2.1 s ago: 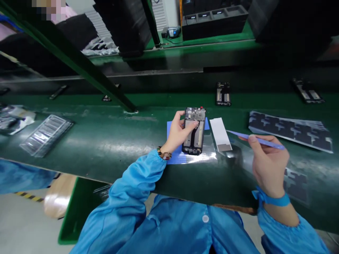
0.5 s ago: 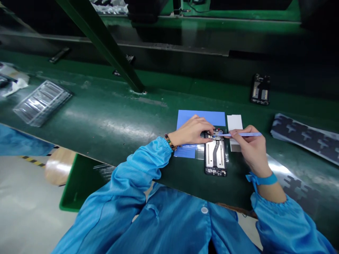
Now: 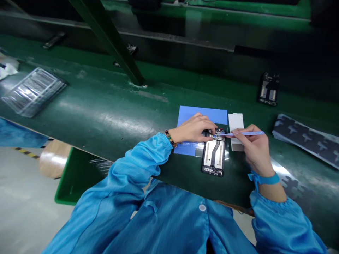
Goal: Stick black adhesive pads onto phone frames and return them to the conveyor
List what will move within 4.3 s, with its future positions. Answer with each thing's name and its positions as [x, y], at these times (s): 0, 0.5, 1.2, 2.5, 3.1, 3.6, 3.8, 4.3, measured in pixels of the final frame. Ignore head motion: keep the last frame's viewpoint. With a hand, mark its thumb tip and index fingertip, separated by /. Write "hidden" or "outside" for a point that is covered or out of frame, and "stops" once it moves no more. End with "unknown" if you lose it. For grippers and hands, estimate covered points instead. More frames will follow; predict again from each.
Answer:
black phone frame with silver plates: [214, 153] [214, 153] [214, 153] [210, 142] [210, 142] [216, 153] stops
blue-purple tweezers: [241, 134] [243, 135] [242, 135] outside [328, 192] [249, 148] stops
black adhesive pad: hidden hidden hidden [289, 184] [277, 169] [219, 143] [219, 142] [217, 142]
left hand: [213, 139]/[212, 137] [213, 138]/[213, 136] [213, 139]/[214, 137] [276, 207]/[282, 190] [235, 154]/[241, 144] [210, 138]/[217, 130] stops
right hand: [232, 130]/[241, 134] [234, 132]/[244, 136] [232, 132]/[241, 135] [324, 204]/outside [312, 182]/[330, 195] [240, 142]/[253, 150] [240, 142]/[251, 150] [237, 141]/[249, 150]

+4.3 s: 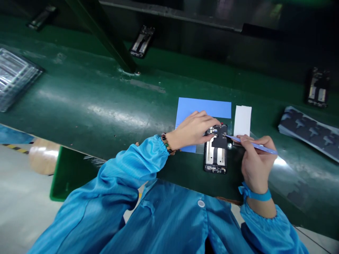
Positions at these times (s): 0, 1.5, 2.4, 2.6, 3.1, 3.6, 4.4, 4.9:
black phone frame with silver plates: [216, 149] [217, 164] [217, 164] [217, 164] [217, 164] [217, 164] [216, 157] [213, 175]
blue-purple tweezers: [252, 145] [229, 147] [282, 144] [282, 144] [281, 144] [302, 156] [234, 191] [284, 178]
black adhesive pad: [219, 138] [219, 152] hidden hidden hidden hidden [222, 151] [218, 166]
left hand: [213, 133]/[219, 126] [198, 169]/[199, 152] [240, 148]/[243, 142] [238, 147]/[242, 142] [237, 146]/[243, 142] [231, 149]/[237, 146] [201, 181]/[201, 181] [197, 200]/[199, 196]
right hand: [242, 137]/[253, 146] [221, 145]/[227, 148] [270, 139]/[281, 143] [271, 139]/[279, 143] [270, 140]/[279, 145] [290, 150]/[300, 159] [224, 185]/[233, 195] [271, 168]/[280, 177]

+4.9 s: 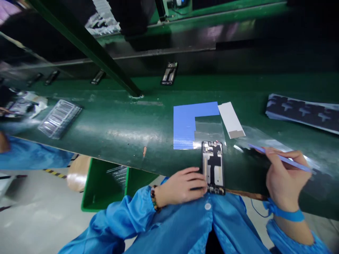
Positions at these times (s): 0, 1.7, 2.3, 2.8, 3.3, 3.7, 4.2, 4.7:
black phone frame with silver plates: [213, 167] [223, 65] stops
black phone frame with silver plates: [169, 73] [185, 100] [209, 140] [209, 147] stops
blue-purple tweezers: [280, 158] hidden [240, 118] [213, 136] [240, 128] [236, 128] [254, 121] [242, 126]
black adhesive pad: [215, 157] [222, 61] stops
left hand: [203, 195]/[205, 191] [189, 87]/[186, 91] [209, 127]/[209, 121] [205, 129]/[207, 123] [209, 133]/[210, 127] [209, 134]/[212, 129] [209, 134]/[210, 134] [209, 132]/[213, 129]

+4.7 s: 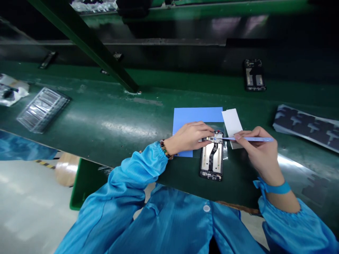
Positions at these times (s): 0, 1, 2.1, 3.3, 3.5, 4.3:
blue-purple tweezers: [248, 139] [238, 138] [246, 136] [271, 144] [270, 143] [267, 142]
left hand: [211, 141]/[215, 137] [211, 141]/[214, 136] [211, 142]/[210, 142] [234, 166]/[235, 148] stops
right hand: [235, 135]/[247, 140] [229, 136]/[240, 140] [235, 133]/[247, 136] [256, 140]/[270, 144] [256, 140]/[269, 144] [255, 141]/[266, 143]

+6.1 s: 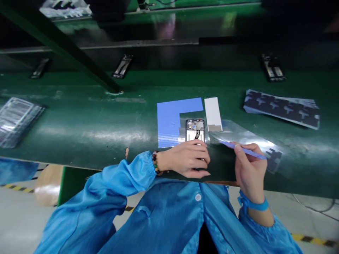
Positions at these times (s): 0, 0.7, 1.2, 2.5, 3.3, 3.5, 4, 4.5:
black phone frame with silver plates: [195, 136] [193, 133] [193, 133] [198, 145] stops
blue-purple tweezers: [243, 149] [318, 175] [285, 145] [232, 130] [234, 131] [232, 131] [232, 131] [222, 131]
black adhesive pad: hidden [274, 156] [248, 141] [208, 131] [208, 131] [207, 131] [206, 131] [198, 132]
left hand: [210, 173]/[204, 171] [262, 180]/[265, 164] [226, 142]/[227, 134] [194, 132]/[195, 132] [196, 132]/[200, 124] [195, 132]/[198, 127] [195, 132]/[196, 131] [193, 131]/[197, 119]
right hand: [241, 145]/[246, 148] [295, 166]/[313, 174] [271, 139]/[286, 146] [223, 126]/[234, 132] [223, 127]/[234, 133] [221, 127]/[233, 133] [221, 127]/[232, 132] [211, 127]/[221, 133]

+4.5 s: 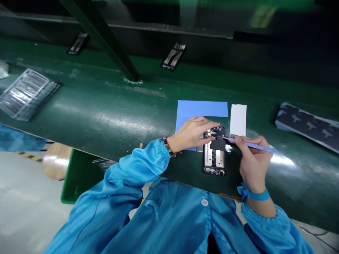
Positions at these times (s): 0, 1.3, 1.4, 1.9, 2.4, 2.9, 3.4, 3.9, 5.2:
black phone frame with silver plates: [215, 151] [215, 151] [214, 151] [216, 152] [219, 173] [249, 68] stops
black phone frame with silver plates: [174, 56] [174, 56] [174, 56] [174, 56] [174, 56] [174, 56] [222, 49] [221, 97] [221, 147]
blue-purple tweezers: [248, 144] [246, 145] [246, 145] [269, 143] [287, 129] [292, 129] [256, 132] [272, 134] [224, 131]
black adhesive pad: [218, 140] [218, 140] [219, 140] [220, 141] [221, 159] [252, 62] stops
left hand: [212, 137]/[219, 125] [211, 136]/[218, 128] [211, 136]/[218, 129] [212, 149]/[223, 141] [206, 185]/[215, 190] [210, 74]/[213, 70] [204, 62]/[194, 58] [205, 84]/[195, 85] [198, 118]/[211, 121]
right hand: [236, 138]/[246, 145] [235, 139]/[244, 146] [235, 139]/[243, 146] [256, 137]/[264, 142] [276, 124]/[284, 130] [285, 121]/[284, 128] [253, 130]/[248, 134] [264, 127]/[264, 133] [217, 128]/[226, 132]

